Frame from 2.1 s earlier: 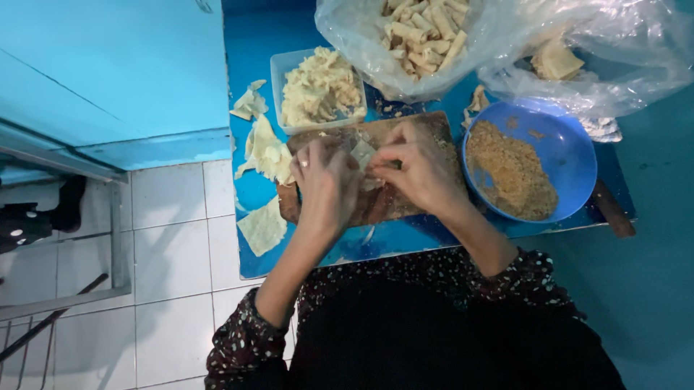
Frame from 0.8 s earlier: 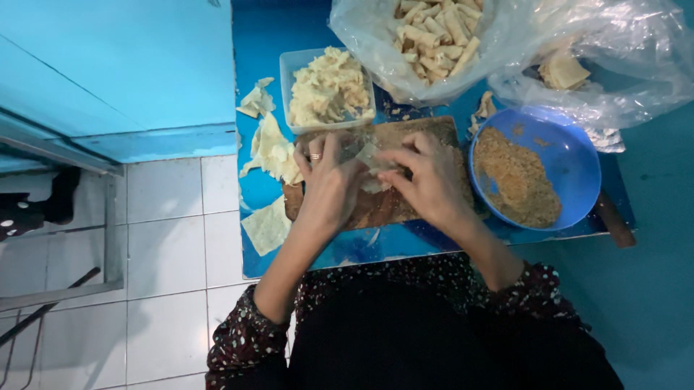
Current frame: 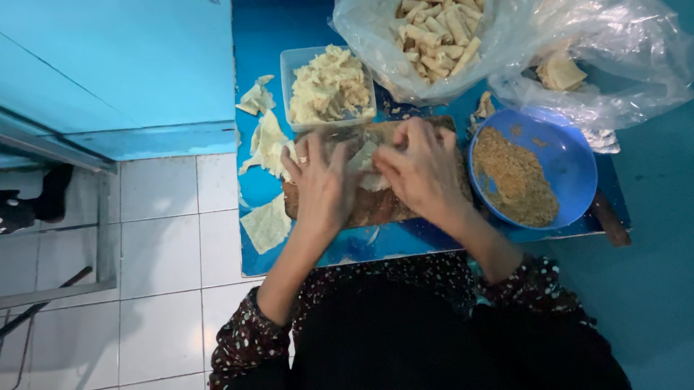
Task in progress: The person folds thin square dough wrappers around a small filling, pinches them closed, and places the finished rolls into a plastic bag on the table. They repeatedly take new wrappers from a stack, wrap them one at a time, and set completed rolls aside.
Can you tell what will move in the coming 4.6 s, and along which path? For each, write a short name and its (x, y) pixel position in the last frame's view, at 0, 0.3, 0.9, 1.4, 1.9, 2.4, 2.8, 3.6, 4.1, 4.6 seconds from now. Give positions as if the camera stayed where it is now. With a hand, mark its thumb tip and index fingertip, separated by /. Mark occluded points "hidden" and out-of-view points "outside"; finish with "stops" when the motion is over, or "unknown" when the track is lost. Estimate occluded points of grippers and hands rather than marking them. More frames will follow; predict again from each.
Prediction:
small rolled dough wrapper: (369, 165) (371, 153) (389, 161) (377, 202) (456, 47) hidden hidden hidden hidden hidden
thin pale dough wrapper: (365, 158) (365, 158) (365, 158) (365, 158) (365, 158) (379, 167) (419, 165) (367, 199) stops
left hand: (359, 173)/(353, 145) (357, 174)/(336, 157) (352, 169)/(344, 144) (374, 212)/(368, 197) (337, 176)/(326, 162) (349, 166)/(347, 159) (376, 171)/(385, 154) (344, 215)/(343, 199) (354, 216)/(355, 192) (360, 217)/(358, 207)
right hand: (379, 168)/(382, 161) (375, 142)/(385, 133) (398, 165)/(390, 163) (378, 217)/(375, 208) (460, 47)/(478, 9) (494, 218)/(477, 196) (488, 195)/(494, 183) (385, 207)/(386, 187) (389, 212)/(396, 200) (386, 212)/(387, 197)

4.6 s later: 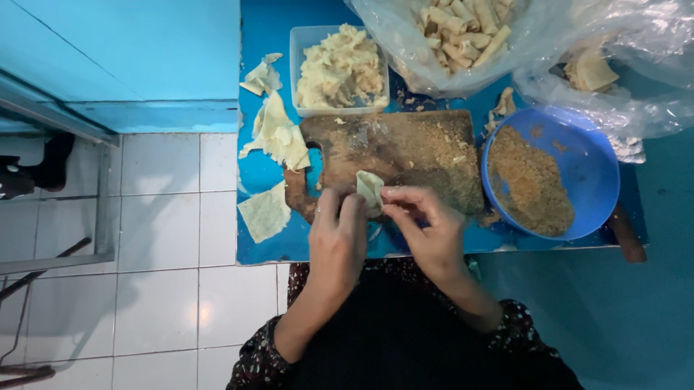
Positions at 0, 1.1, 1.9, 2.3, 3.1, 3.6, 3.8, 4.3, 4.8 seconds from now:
thin pale dough wrapper: (370, 190) (366, 188) (368, 190) (367, 189) (367, 194) (365, 190) (363, 176) (374, 169) hidden
thin square dough wrapper: (265, 212) (265, 212) (265, 212) (265, 212) (265, 212) (265, 212) (265, 212) (277, 210) (335, 212)
left hand: (362, 209)/(361, 199) (356, 211)/(356, 198) (362, 208)/(358, 199) (356, 218)/(356, 202) (363, 218)/(360, 203) (326, 210)/(321, 182) (263, 203)/(249, 189) (274, 211)/(268, 207) (329, 208)/(318, 184)
right hand: (389, 206)/(392, 191) (378, 219)/(378, 204) (376, 207)/(378, 201) (378, 215)/(377, 201) (376, 212)/(380, 199) (375, 190)/(384, 183) (363, 160)/(381, 149) (377, 175)/(381, 157) (347, 216)/(343, 146)

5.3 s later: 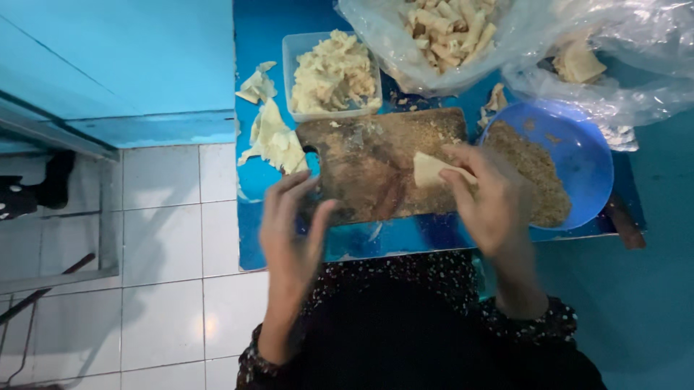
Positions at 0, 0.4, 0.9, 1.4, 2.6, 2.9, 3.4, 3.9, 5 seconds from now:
thin square dough wrapper: (436, 170) (366, 179) stops
left hand: (334, 201)/(314, 175) (354, 186)/(345, 143) (397, 210)/(372, 186) (401, 216)/(377, 189) (377, 223)/(355, 202) (336, 207)/(321, 200) (341, 200)/(330, 193) (356, 197)/(350, 189) (357, 199)/(356, 181)
right hand: (446, 174)/(452, 151) (380, 181)/(377, 152) (372, 108)/(377, 101) (375, 135)/(380, 114) (479, 199)/(478, 170) (486, 184)/(490, 169) (361, 206)/(354, 184) (395, 185)/(402, 176) (387, 208)/(385, 187)

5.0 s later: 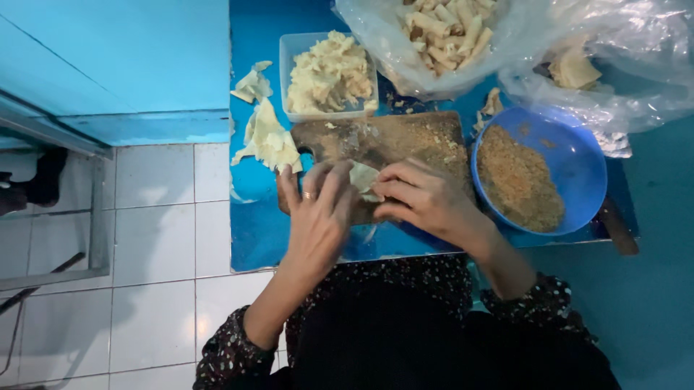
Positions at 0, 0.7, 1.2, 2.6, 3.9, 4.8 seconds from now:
thin square dough wrapper: (364, 181) (365, 187) (361, 183) (354, 199) hidden hidden
stack of dough wrappers: (574, 68) (574, 68) (574, 68) (574, 68) (530, 66) (422, 139)
left hand: (351, 201)/(351, 183) (360, 211)/(354, 198) (349, 196)/(346, 186) (332, 200)/(327, 193) (277, 196)/(276, 189) (306, 220)/(312, 205)
right hand: (381, 211)/(380, 190) (388, 207)/(386, 196) (373, 191)/(375, 181) (344, 210)/(346, 193) (532, 65)/(542, 63) (423, 158)/(425, 138)

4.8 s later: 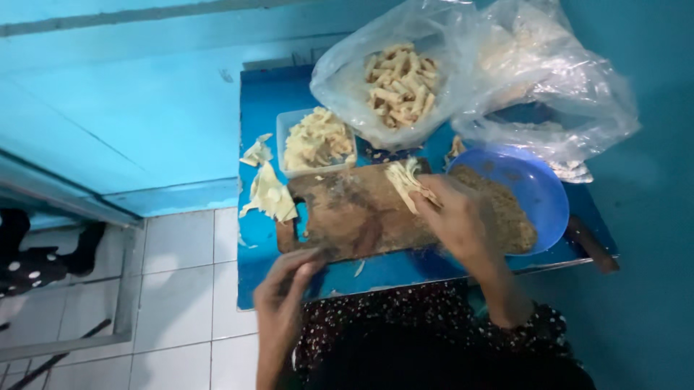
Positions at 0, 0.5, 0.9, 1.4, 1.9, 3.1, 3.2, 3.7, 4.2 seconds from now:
stack of dough wrappers: (409, 183) (341, 230) (348, 233) (282, 262) (272, 264) stops
small bunch of folded dough wrappers: hidden hidden hidden (433, 206) (355, 227) (352, 243) (354, 251) (344, 253) (335, 251)
translucent dough wrapper: hidden hidden hidden hidden hidden hidden (370, 242) (402, 223) (355, 212)
left hand: (310, 266)/(316, 252) (322, 248)/(338, 227) (356, 247)/(335, 220) (273, 264)/(254, 248) (350, 243)/(359, 235) (359, 256)/(356, 247) (357, 254)/(357, 248) (339, 261)/(336, 254) (318, 263)/(328, 252)
right hand: (413, 200)/(413, 183) (357, 254)/(360, 230) (374, 245)/(370, 234) (452, 211)/(445, 198) (365, 257)/(367, 241) (370, 260)/(372, 248) (378, 249)/(374, 241) (423, 212)/(420, 210) (367, 231)/(359, 200)

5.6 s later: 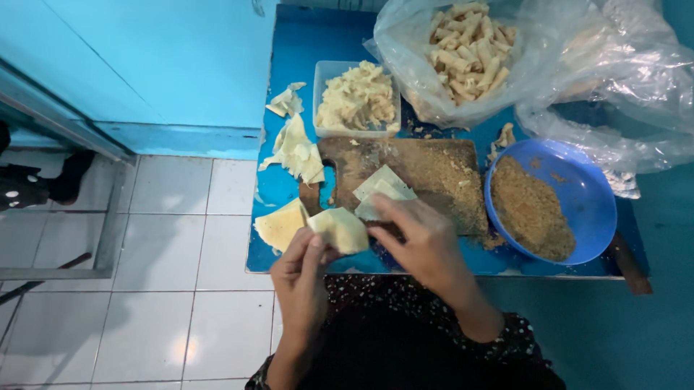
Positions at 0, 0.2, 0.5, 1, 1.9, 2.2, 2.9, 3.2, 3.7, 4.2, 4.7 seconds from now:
small bunch of folded dough wrappers: (338, 230) (354, 228) (378, 234) (380, 239) (286, 225) stops
left hand: (317, 238)/(331, 234) (337, 240)/(349, 233) (357, 243)/(366, 228) (350, 240)/(350, 231) (272, 231)/(270, 199) (361, 241)/(368, 220) (404, 235)/(391, 210) (405, 235)/(391, 211) (403, 235)/(390, 211) (408, 241)/(393, 215) (393, 237)/(382, 213)
right hand: (376, 228)/(375, 199) (379, 236)/(386, 214) (387, 236)/(385, 228) (411, 234)/(403, 226) (385, 232)/(379, 219) (391, 213)/(388, 197) (364, 126)/(380, 112) (370, 139)/(370, 114) (373, 133)/(382, 118) (419, 193)/(385, 189) (420, 170)/(382, 151)

